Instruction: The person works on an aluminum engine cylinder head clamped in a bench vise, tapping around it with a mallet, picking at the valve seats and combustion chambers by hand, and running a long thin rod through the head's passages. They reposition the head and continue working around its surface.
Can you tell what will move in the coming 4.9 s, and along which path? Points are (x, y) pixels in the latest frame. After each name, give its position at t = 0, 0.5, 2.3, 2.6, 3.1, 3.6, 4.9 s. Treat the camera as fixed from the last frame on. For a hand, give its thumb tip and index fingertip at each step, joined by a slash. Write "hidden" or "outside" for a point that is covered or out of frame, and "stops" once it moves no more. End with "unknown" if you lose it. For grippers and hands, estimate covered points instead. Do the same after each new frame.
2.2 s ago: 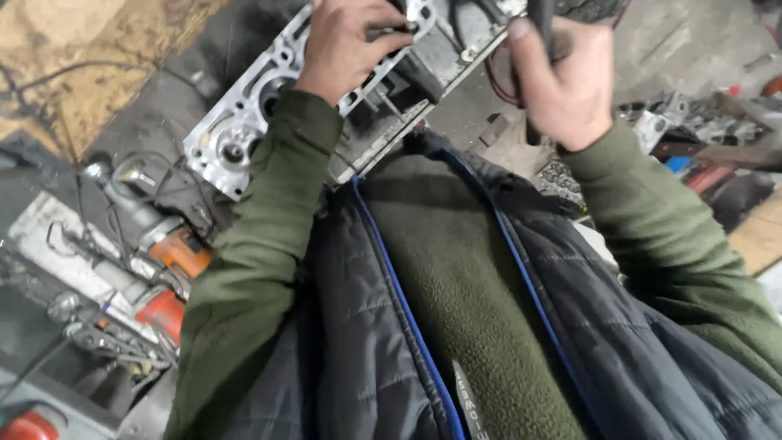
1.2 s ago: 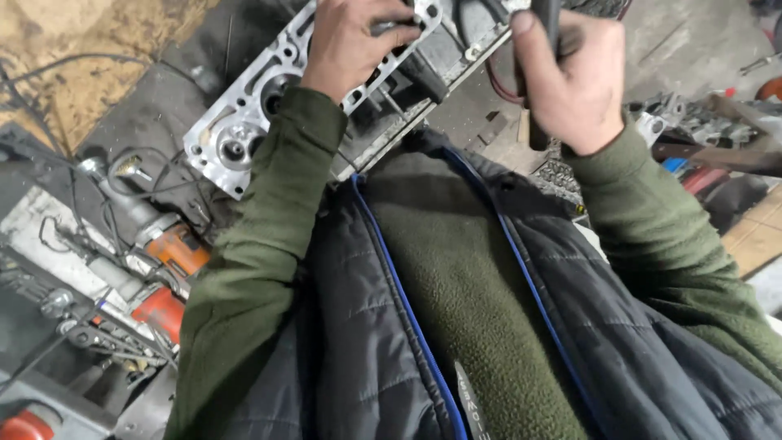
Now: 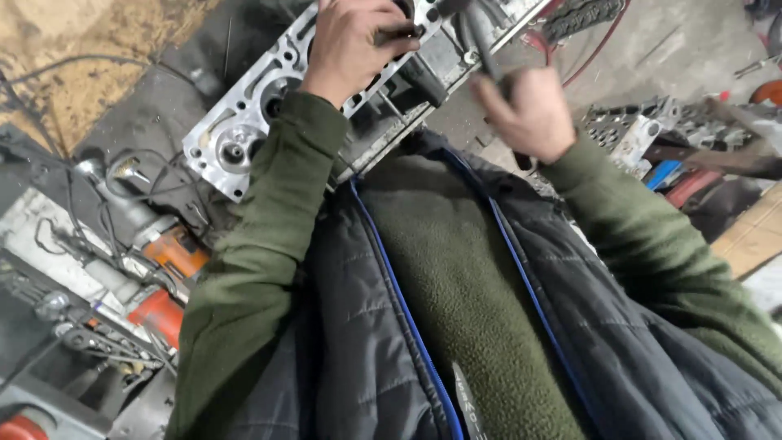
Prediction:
hammer with dark handle: (481, 46) (599, 16) (530, 26) (544, 24) (494, 47) (512, 50) (573, 4)
small dark metal punch: (398, 33) (394, 28) (393, 28) (406, 24) (411, 40) (419, 53) (415, 56)
left hand: (417, 44)/(406, 26) (412, 38)/(403, 19) (414, 40)/(400, 25) (422, 42)/(402, 25) (431, 55)/(411, 43) (441, 61)/(426, 49) (434, 63)/(421, 51)
right hand: (489, 72)/(504, 102) (569, 30)/(572, 60) (514, 28)/(524, 82) (525, 30)/(531, 80) (494, 76)/(511, 108) (516, 70)/(532, 103) (560, 32)/(570, 67)

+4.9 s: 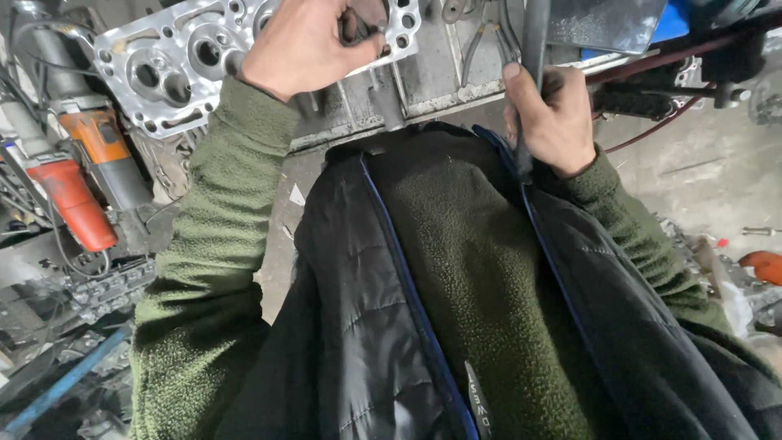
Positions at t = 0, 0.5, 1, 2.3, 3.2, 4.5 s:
hammer with dark handle: (534, 43) (518, 45) (506, 44) (442, 72) (458, 60) (520, 14)
small dark metal punch: (360, 27) (369, 42) (371, 45) (365, 58) (371, 48) (357, 32)
left hand: (379, 43)/(369, 24) (385, 51)/(383, 37) (390, 50)/(392, 32) (384, 60)/(381, 34) (389, 49)/(386, 30) (379, 43)/(377, 21)
right hand: (512, 67)/(513, 109) (496, 74)/(511, 120) (485, 74)/(501, 114) (458, 97)/(482, 89) (467, 95)/(495, 106) (494, 57)/(520, 98)

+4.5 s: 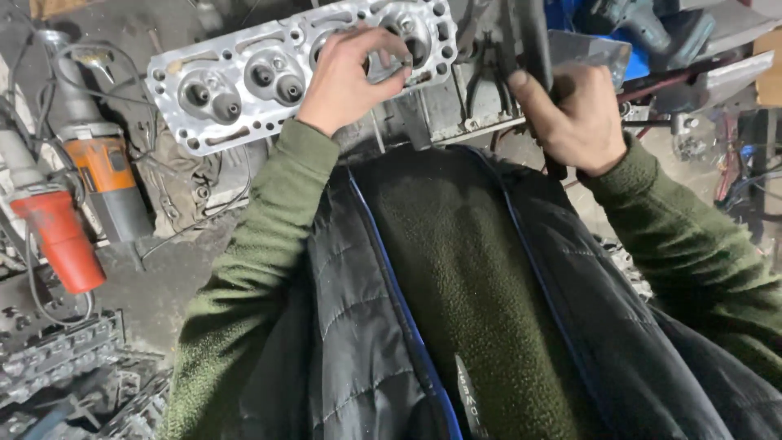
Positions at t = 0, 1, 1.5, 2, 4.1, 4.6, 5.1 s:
hammer with dark handle: (534, 51) (491, 83) (508, 65) (511, 72) (517, 99) (518, 104) (535, 108)
small dark metal punch: (386, 65) (398, 58) (400, 54) (402, 62) hidden hidden (459, 52)
right hand: (514, 84)/(531, 120) (487, 110)/(506, 140) (478, 101)/(496, 136) (494, 99)/(513, 135) (499, 107)/(503, 146) (498, 123)/(499, 158) (507, 118)/(502, 152)

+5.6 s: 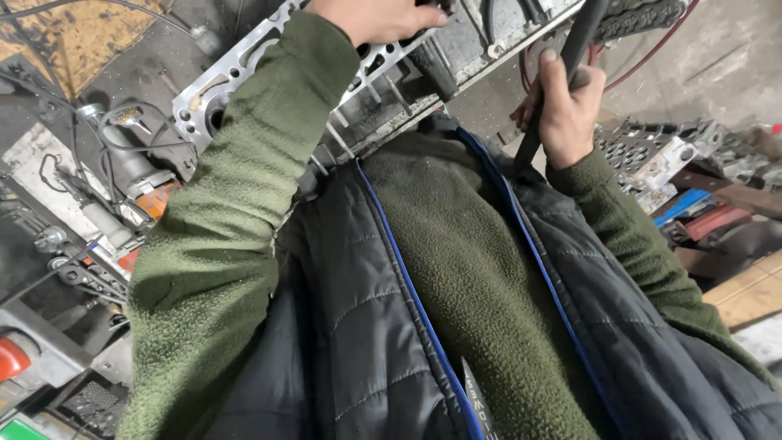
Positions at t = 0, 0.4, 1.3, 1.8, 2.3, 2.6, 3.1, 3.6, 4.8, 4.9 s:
hammer with dark handle: (574, 46) (525, 51) outside (524, 8) (570, 14) (566, 23) (558, 26) hidden hidden hidden
long thin metal rod: hidden hidden hidden hidden hidden hidden hidden (246, 253) (496, 138) (497, 131)
left hand: (440, 17)/(417, 18) (368, 33)/(350, 15) (363, 167)/(382, 183) (228, 200)/(233, 211) (235, 174)/(239, 184) (251, 154)/(234, 153) (243, 163)/(233, 166) (287, 297)/(290, 299) (416, 150)/(438, 156) (415, 151)/(438, 157)
right hand: (551, 52)/(541, 94) (515, 68)/(522, 102) (508, 21)/(516, 24) (505, 28)/(520, 17) (544, 22)/(564, 1) (549, 30)/(565, 19) (534, 39)/(554, 23) outside (553, 146)/(536, 132) (564, 127)/(535, 111)

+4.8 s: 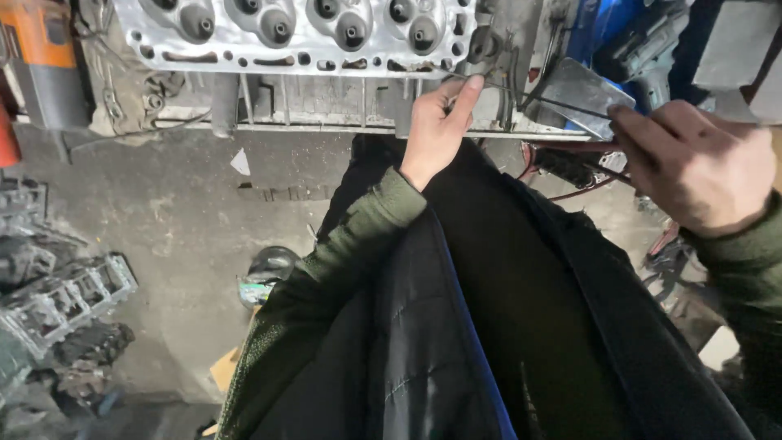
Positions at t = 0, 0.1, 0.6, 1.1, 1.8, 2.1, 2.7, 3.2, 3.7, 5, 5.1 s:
long thin metal rod: (574, 109) (574, 106) (530, 58) (522, 76) (528, 77) (519, 58) (520, 60) (534, 61) (533, 68) (522, 59) (534, 64)
left hand: (475, 85)/(475, 110) (474, 86)/(476, 110) (470, 62)/(489, 62) (482, 59)/(496, 82) (486, 58)/(501, 91) (483, 53)/(497, 87) (487, 49)/(508, 77) (517, 48)/(525, 79) (526, 51)/(529, 88) (518, 48)/(528, 93) (518, 44)/(530, 88)
right hand: (615, 140)/(618, 118) (630, 131)/(626, 102) (648, 65)/(632, 38) (627, 67)/(624, 57) (645, 72)/(638, 54) (629, 71)/(627, 56) (627, 75)/(623, 63) (631, 84)/(622, 75) (647, 87)/(639, 77) (685, 94)/(633, 59) (675, 104)/(621, 67)

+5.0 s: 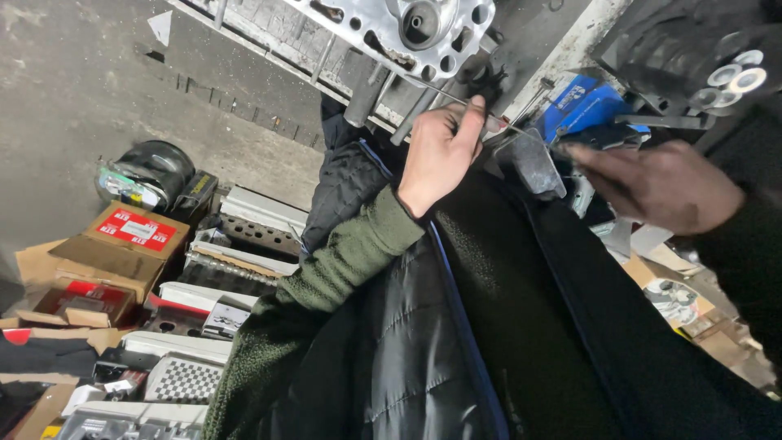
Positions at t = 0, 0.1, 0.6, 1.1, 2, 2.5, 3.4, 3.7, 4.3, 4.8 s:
long thin metal rod: (483, 112) (491, 123) (503, 126) (488, 101) (473, 129) (466, 121) (464, 128) (467, 113) (477, 124) (469, 110)
left hand: (481, 103)/(474, 150) (481, 100)/(478, 145) (464, 90)/(480, 132) (459, 86)/(476, 119) (460, 95)/(470, 136) (445, 89)/(459, 128) (431, 86)/(451, 129) (437, 85)/(455, 127) (451, 96)/(463, 134) (443, 93)/(452, 131)
right hand: (598, 209)/(573, 159) (586, 215)/(561, 162) (593, 198)/(580, 165) (591, 152)/(566, 120) (552, 200)/(532, 187) (543, 175)/(528, 162) (549, 187)/(529, 175) (552, 168)/(538, 151) (564, 184)/(548, 157) (552, 184)/(544, 162)

